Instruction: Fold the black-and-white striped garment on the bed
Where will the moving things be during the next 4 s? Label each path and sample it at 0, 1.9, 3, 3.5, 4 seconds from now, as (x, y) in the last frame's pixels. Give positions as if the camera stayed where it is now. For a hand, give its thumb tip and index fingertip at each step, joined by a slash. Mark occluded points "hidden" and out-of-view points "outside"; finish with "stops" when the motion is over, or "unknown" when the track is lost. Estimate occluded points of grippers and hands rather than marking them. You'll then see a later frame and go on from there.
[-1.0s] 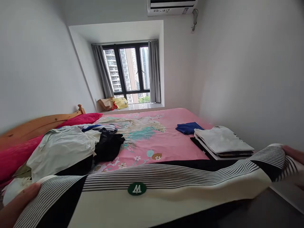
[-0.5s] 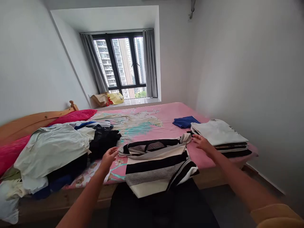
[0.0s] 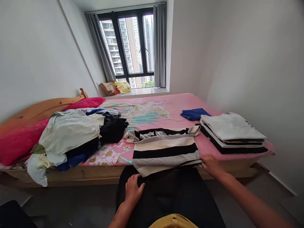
black-and-white striped shirt: (165, 156) (171, 155) (159, 156) (159, 156) (157, 154)
left hand: (141, 184)/(141, 176) (110, 110)/(111, 103) unknown
right hand: (204, 163)/(199, 160) (234, 91)/(227, 89) (209, 188)/(203, 181) (207, 189)/(203, 183) (199, 186)/(195, 179)

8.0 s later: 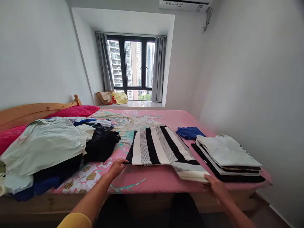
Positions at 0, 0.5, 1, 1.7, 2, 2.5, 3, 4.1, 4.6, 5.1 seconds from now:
black-and-white striped shirt: (157, 147) (156, 165) (157, 174) (152, 157) (154, 159) (156, 150) (155, 154) (156, 154) (156, 156) (155, 157)
left hand: (127, 162)/(129, 161) (115, 197)/(119, 190) (112, 218)/(117, 209) (123, 165)/(122, 166) (125, 182)/(127, 175) (128, 157)/(124, 158) (127, 170)/(124, 166) (127, 171)/(124, 168) (126, 172)/(123, 169) (119, 172)/(114, 171)
right hand: (203, 175)/(203, 175) (222, 225)/outside unknown

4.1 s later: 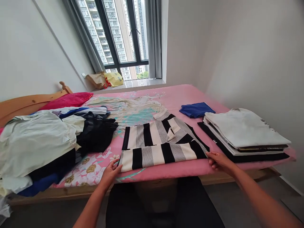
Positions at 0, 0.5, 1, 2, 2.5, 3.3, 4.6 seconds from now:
left hand: (124, 163)/(122, 159) (123, 164)/(121, 159) (116, 165)/(112, 163) (137, 164)/(135, 156) (166, 144)/(165, 134) (168, 147)/(168, 140) (156, 153)/(155, 146)

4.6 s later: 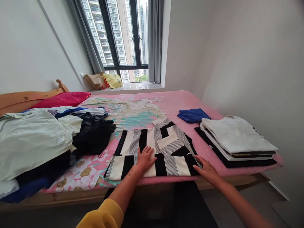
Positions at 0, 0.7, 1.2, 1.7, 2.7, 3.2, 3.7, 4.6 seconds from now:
left hand: (154, 157)/(154, 149) (117, 166)/(112, 170) (113, 171)/(105, 177) (126, 163)/(128, 161) (127, 134)/(123, 133) (126, 129)/(123, 129) (133, 136)/(132, 131) (126, 133)/(128, 129)
right hand: (194, 164)/(194, 155) (199, 165)/(200, 170) (201, 168)/(204, 172) (192, 160)/(191, 159) (164, 146)/(166, 138) (164, 146)/(166, 138) (164, 136)/(167, 131) (165, 122)/(166, 119)

